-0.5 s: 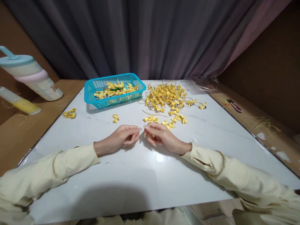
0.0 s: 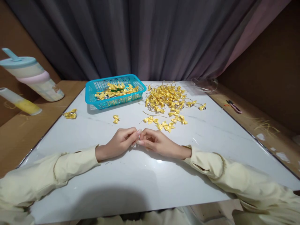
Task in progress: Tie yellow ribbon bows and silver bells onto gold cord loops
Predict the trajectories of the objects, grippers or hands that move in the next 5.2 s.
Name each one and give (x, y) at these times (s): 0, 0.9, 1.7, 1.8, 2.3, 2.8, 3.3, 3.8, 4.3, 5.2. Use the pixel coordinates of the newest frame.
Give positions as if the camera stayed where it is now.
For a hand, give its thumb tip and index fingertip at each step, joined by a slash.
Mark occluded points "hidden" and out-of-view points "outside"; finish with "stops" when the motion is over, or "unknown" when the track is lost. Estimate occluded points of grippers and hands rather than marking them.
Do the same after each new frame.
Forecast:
left hand: (140, 133)/(132, 144) (141, 127)/(129, 137) (144, 136)/(133, 141) (144, 136)/(131, 142) (143, 131)/(129, 141) (144, 134)/(134, 140) (144, 134)/(131, 141) (144, 131)/(135, 141) (143, 128)/(133, 142) (145, 129)/(136, 140)
right hand: (138, 142)/(142, 143) (142, 140)/(143, 143) (139, 136)/(142, 133) (139, 135)/(142, 134) (141, 133)/(145, 133) (139, 134)/(143, 133) (140, 132)/(145, 134) (140, 132)/(143, 139) (141, 133)/(144, 143) (143, 133)/(144, 140)

